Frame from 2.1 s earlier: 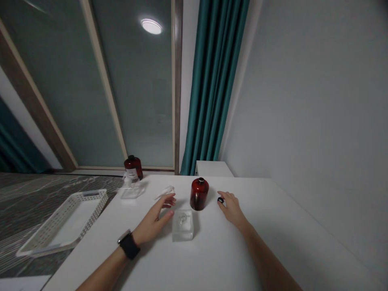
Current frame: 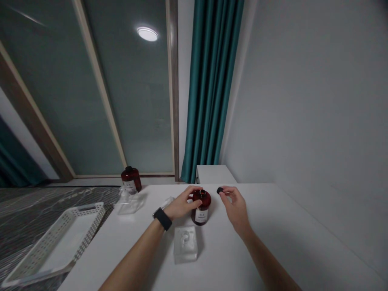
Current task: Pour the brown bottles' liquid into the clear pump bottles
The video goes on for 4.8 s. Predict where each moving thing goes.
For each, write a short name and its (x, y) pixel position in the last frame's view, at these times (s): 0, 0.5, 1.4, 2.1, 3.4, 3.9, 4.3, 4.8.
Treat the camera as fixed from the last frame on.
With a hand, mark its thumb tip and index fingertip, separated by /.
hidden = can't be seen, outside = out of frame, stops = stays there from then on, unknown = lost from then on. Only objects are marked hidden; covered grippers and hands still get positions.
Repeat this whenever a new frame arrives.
brown bottle with white label: (201, 208) (200, 208) (201, 214) (201, 214) (202, 215) stops
small black bottle cap: (219, 191) (203, 189) (204, 197) (203, 196) (203, 197) stops
left hand: (201, 202)/(203, 190) (202, 202)/(203, 191) (204, 209)/(204, 198) (203, 199)/(202, 195) (206, 200)/(204, 197) stops
right hand: (221, 192)/(222, 193) (207, 193)/(203, 191) (211, 200)/(207, 195) (207, 202)/(204, 193) (208, 204)/(203, 195) (209, 198)/(203, 193) (206, 199)/(202, 197) (206, 201)/(201, 196)

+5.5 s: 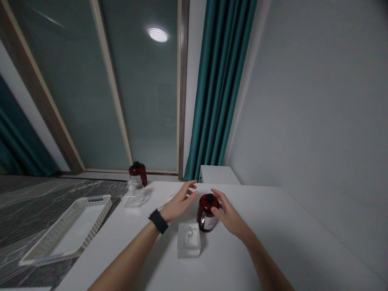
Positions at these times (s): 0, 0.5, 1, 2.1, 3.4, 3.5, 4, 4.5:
brown bottle with white label: (208, 213) (204, 206) (197, 184) stops
small black bottle cap: (210, 198) (207, 192) (199, 172) stops
white pump head with tube: (172, 198) (172, 198) (172, 198) (170, 200) (206, 206) (208, 206) (214, 208) (211, 216)
left hand: (198, 194)/(198, 184) (179, 227)/(183, 214) (184, 255)/(185, 225) (162, 211)/(163, 205) (183, 227)/(183, 206) (186, 239)/(186, 209) (186, 255)/(190, 228) (187, 254)/(191, 227)
right hand: (212, 207)/(211, 190) (207, 200)/(208, 187) (198, 177)/(201, 170) (175, 202)/(167, 195) (206, 209)/(211, 204) (209, 209)/(215, 205) (215, 212)/(213, 202) (214, 219)/(212, 200)

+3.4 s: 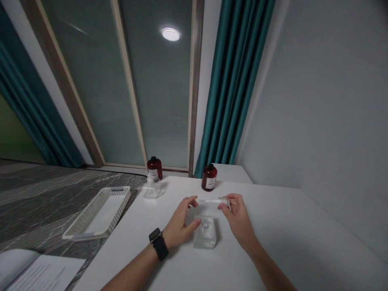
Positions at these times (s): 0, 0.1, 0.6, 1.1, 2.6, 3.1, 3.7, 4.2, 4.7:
white pump head with tube: (221, 201) (223, 201) (229, 204) (227, 210) (209, 215) stops
left hand: (199, 219)/(198, 199) (202, 230)/(201, 202) (202, 245)/(205, 220) (203, 244)/(206, 219) (204, 237)/(204, 214) (204, 237)/(205, 214) (203, 236)/(202, 200) (202, 234)/(209, 211) (202, 234)/(209, 211)
right hand: (221, 203)/(225, 199) (224, 203)/(230, 200) (231, 207)/(229, 197) (230, 213)/(228, 195) (210, 223)/(210, 203) (210, 222)/(210, 206) (209, 223)/(208, 213) (210, 221)/(210, 204) (211, 224)/(211, 201)

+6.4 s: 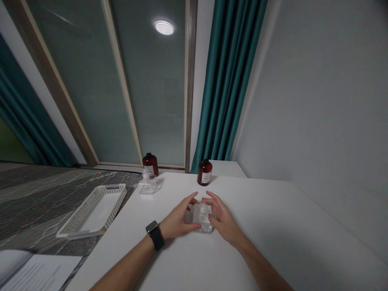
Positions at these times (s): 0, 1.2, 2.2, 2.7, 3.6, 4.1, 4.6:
left hand: (199, 227)/(199, 193) (199, 227)/(198, 193) (198, 226)/(200, 205) stops
right hand: (205, 215)/(206, 193) (204, 214)/(206, 191) (203, 212)/(205, 205) (203, 212)/(202, 201) (200, 212)/(200, 208) (206, 213)/(205, 211) (203, 211)/(204, 219)

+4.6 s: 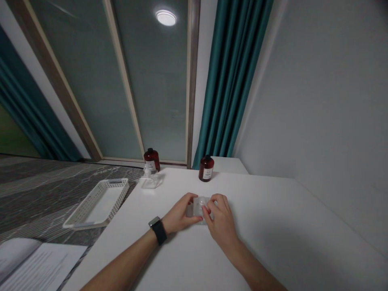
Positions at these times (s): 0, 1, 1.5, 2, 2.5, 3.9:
clear square bottle: (202, 211) (204, 216) (205, 217) (205, 216) (205, 216) (217, 205)
white pump head with tube: (203, 203) (205, 208) (206, 208) (206, 208) (205, 208) (219, 198)
left hand: (201, 219)/(200, 199) (202, 224)/(203, 203) (204, 226)/(202, 204) (204, 225)/(202, 205) (204, 225)/(202, 205) (214, 217)/(212, 200)
right hand: (204, 207)/(205, 214) (204, 215)/(199, 203) (205, 215)/(202, 204) (205, 214)/(202, 204) (206, 214)/(203, 204) (221, 217)/(217, 191)

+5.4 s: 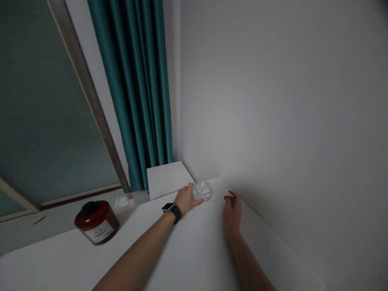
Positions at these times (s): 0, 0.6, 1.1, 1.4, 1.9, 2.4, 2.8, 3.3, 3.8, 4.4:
clear square bottle: (202, 192) (216, 180) (219, 178) stops
white pump head with tube: (202, 187) (217, 175) (221, 173) stops
left hand: (203, 201)/(197, 189) (215, 186)/(210, 176) (220, 185)/(213, 172) (218, 186)/(213, 172) (219, 187)/(212, 171) (218, 197)/(209, 179) (205, 212)/(201, 198) (169, 234)/(170, 228) (87, 289)/(93, 281) outside
right hand: (229, 199)/(229, 192) (230, 198)/(233, 192) (231, 197)/(235, 193) (232, 198)/(235, 193) (230, 197)/(235, 192) (230, 197)/(235, 190) (224, 200)/(228, 192) (193, 225)/(192, 217) (120, 274)/(118, 274) outside

